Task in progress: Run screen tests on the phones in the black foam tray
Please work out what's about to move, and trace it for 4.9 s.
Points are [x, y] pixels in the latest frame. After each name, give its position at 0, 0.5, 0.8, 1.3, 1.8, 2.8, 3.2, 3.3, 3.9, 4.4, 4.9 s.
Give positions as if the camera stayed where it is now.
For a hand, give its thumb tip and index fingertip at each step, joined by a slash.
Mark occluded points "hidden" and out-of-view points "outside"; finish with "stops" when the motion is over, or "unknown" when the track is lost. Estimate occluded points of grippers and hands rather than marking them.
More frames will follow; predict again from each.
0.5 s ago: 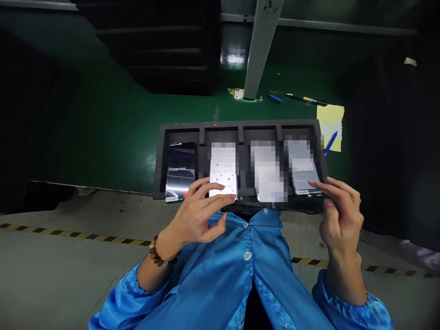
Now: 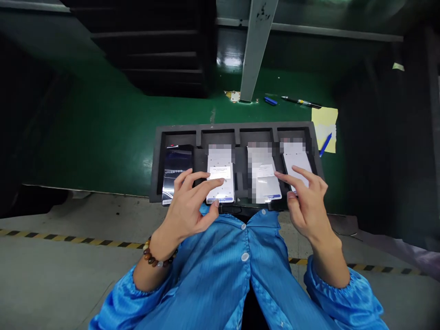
short black cable: [308, 209] [308, 209] [314, 209] [312, 208] [314, 211] [313, 210] [223, 240] [194, 231] [178, 214] [180, 214] [181, 211]
left hand: [215, 201]/[225, 184] [218, 195]/[228, 176] [196, 184]/[204, 165] [146, 160]/[150, 151] [153, 161]/[157, 153] [159, 159]/[158, 150] [163, 153]/[171, 146] [165, 151]/[175, 146] [162, 151]/[176, 146] [176, 178]/[173, 144] [168, 155]/[175, 149]
right hand: [292, 192]/[279, 175] [325, 200]/[326, 197] [302, 204]/[309, 202] [302, 204]/[308, 202] [300, 207]/[310, 201] [302, 201]/[305, 202] [228, 247]/[225, 237] [197, 239]/[202, 237] [180, 218]/[189, 218] [182, 215]/[191, 218] [181, 214]/[191, 217]

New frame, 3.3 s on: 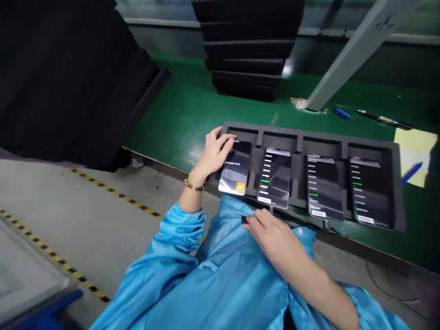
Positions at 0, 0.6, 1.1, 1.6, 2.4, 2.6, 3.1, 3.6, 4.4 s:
short black cable: [245, 221] [232, 201] [233, 201] [234, 199] [239, 199] [239, 199] [239, 199] [239, 199] [293, 223]
short black cable: [280, 215] [280, 215] [280, 215] [280, 215] [280, 215] [280, 215] [280, 215] [280, 204] [297, 224]
short black cable: [333, 229] [333, 229] [333, 229] [333, 229] [333, 229] [333, 229] [333, 229] [328, 219] [313, 231]
left hand: [232, 142]/[236, 139] [230, 141]/[236, 139] [235, 168]/[235, 137] [232, 146]/[235, 142] [226, 146]/[229, 137] [246, 164]/[248, 151] [280, 170]/[271, 157] [291, 208]/[284, 206] [292, 205]/[286, 221]
right hand: [246, 228]/[249, 229] [231, 205]/[238, 208] [234, 202]/[241, 208] [233, 201]/[241, 207] [251, 202]/[262, 189] [349, 204]/[363, 192] [374, 230]/[383, 227] [325, 219]/[320, 227] [318, 241]/[302, 235]

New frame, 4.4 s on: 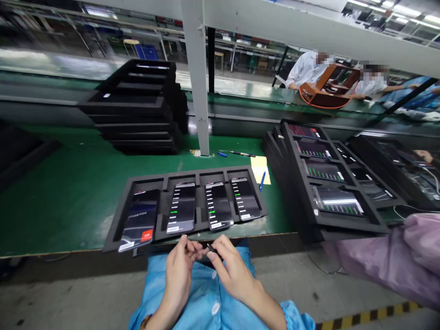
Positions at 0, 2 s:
short black cable: [196, 249] [249, 163]
short black cable: [199, 249] [250, 164]
short black cable: [210, 248] [248, 164]
left hand: [191, 233]/[193, 252] [151, 204]/[154, 191]

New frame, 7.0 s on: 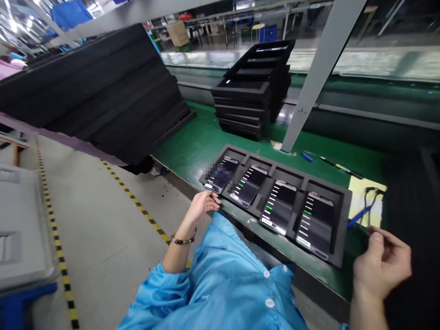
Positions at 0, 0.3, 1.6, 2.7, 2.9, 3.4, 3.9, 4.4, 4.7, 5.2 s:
black foam tray: [270, 194] [270, 194] [270, 194] [266, 189] [269, 193] [262, 191] stops
black smartphone: [221, 173] [221, 173] [221, 173] [216, 167] [221, 161] [223, 171] stops
black smartphone: [279, 206] [279, 206] [279, 206] [292, 203] [295, 200] [280, 197] stops
black smartphone: [316, 225] [316, 225] [316, 225] [335, 217] [337, 216] [315, 214] stops
short black cable: [371, 207] hidden [367, 216] stops
left hand: [214, 190]/[216, 196] [214, 190]/[214, 198] [212, 168]/[213, 163] [203, 158]/[207, 157] unknown

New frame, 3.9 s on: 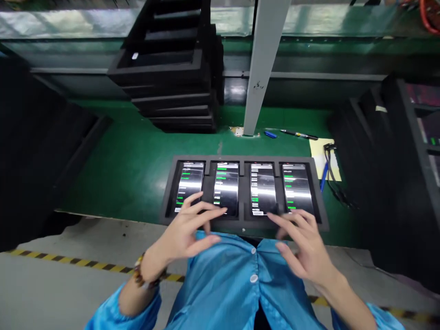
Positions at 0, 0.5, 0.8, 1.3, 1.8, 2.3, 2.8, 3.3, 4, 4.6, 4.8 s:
left hand: [220, 226]/[227, 202] [183, 192]/[184, 182] [176, 190]/[177, 182] [174, 195]/[166, 179] [185, 204]/[171, 179] [184, 179]/[183, 165] [183, 180]/[185, 164] [178, 206]/[179, 189] [174, 222]/[178, 212] [178, 223]/[185, 211] [171, 223]/[177, 210]
right hand: [275, 227]/[269, 204] [316, 222]/[304, 209] [299, 227]/[285, 212] [251, 225]/[232, 212] [277, 210]/[267, 195] [251, 181]/[238, 170] [227, 178]/[216, 170] [226, 208]/[213, 197] [226, 230]/[209, 218] [222, 219]/[207, 209] [224, 196]/[213, 185]

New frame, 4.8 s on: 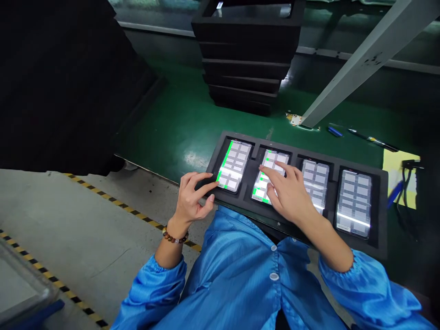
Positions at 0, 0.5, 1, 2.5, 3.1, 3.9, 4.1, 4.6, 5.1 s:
left hand: [212, 195]/[219, 184] [210, 185]/[216, 176] [207, 188]/[216, 182] [225, 196]/[239, 188] [227, 196]/[239, 188] [240, 162]/[250, 149] [236, 156]/[247, 145] [229, 151]/[236, 142] [233, 161]/[240, 151]
right hand: [270, 185]/[259, 170] [271, 175]/[261, 159] [263, 216]/[247, 198] [281, 220]/[268, 203] [284, 213]/[275, 195] [286, 175]/[283, 156] [281, 170]/[277, 150] [286, 170]/[283, 151] [278, 179]/[271, 161]

